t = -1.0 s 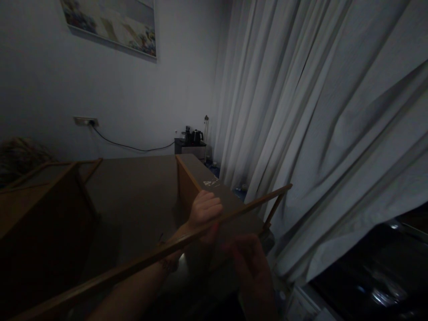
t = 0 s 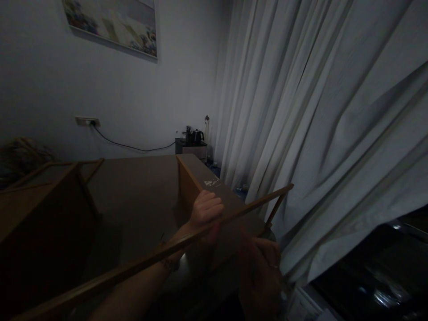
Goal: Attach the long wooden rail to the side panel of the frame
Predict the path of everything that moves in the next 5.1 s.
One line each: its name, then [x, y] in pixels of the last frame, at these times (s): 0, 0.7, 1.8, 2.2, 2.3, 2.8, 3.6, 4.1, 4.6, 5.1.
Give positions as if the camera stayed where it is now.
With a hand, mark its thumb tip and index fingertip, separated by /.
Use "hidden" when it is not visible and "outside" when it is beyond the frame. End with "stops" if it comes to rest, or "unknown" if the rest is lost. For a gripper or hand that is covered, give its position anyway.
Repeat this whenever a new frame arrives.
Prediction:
right hand: [242, 247]/[241, 226] [245, 248]/[237, 244] [242, 250]/[239, 241] [245, 252]/[235, 245] [244, 252]/[234, 244] [243, 258]/[233, 243] [241, 255]/[228, 252] [242, 252]/[234, 247] [232, 267]/[238, 250] [245, 242]/[236, 241]

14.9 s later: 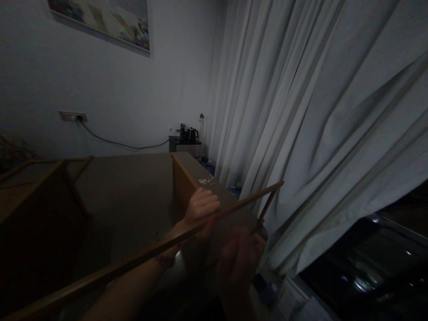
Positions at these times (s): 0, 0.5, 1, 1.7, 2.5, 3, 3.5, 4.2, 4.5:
right hand: [236, 239]/[227, 238] [233, 237]/[227, 254] [234, 241]/[233, 237] [235, 237]/[227, 233] [234, 239]/[234, 237] [233, 246]/[221, 250] [232, 245]/[228, 236] [233, 239]/[226, 233] [233, 240]/[228, 237]

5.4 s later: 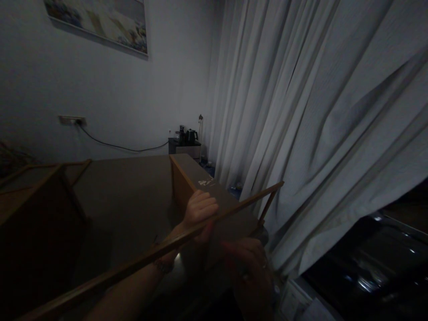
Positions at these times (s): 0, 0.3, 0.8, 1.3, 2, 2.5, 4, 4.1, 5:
right hand: [230, 254]/[224, 248] [229, 249]/[224, 255] [235, 248]/[229, 243] [233, 239]/[231, 229] [235, 246]/[217, 242] [231, 240]/[226, 238] [239, 241]/[226, 250] [240, 241]/[228, 253] [240, 244]/[237, 221]

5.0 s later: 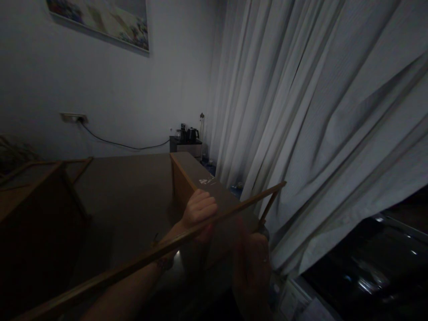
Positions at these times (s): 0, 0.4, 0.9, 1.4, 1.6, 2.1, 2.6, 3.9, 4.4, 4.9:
right hand: [241, 245]/[237, 222] [233, 252]/[218, 242] [243, 253]/[231, 245] [237, 248]/[226, 236] [236, 251]/[226, 236] [233, 257]/[219, 241] [235, 253]/[222, 254] [238, 245]/[234, 241] [236, 237]/[228, 232] [234, 255]/[232, 246]

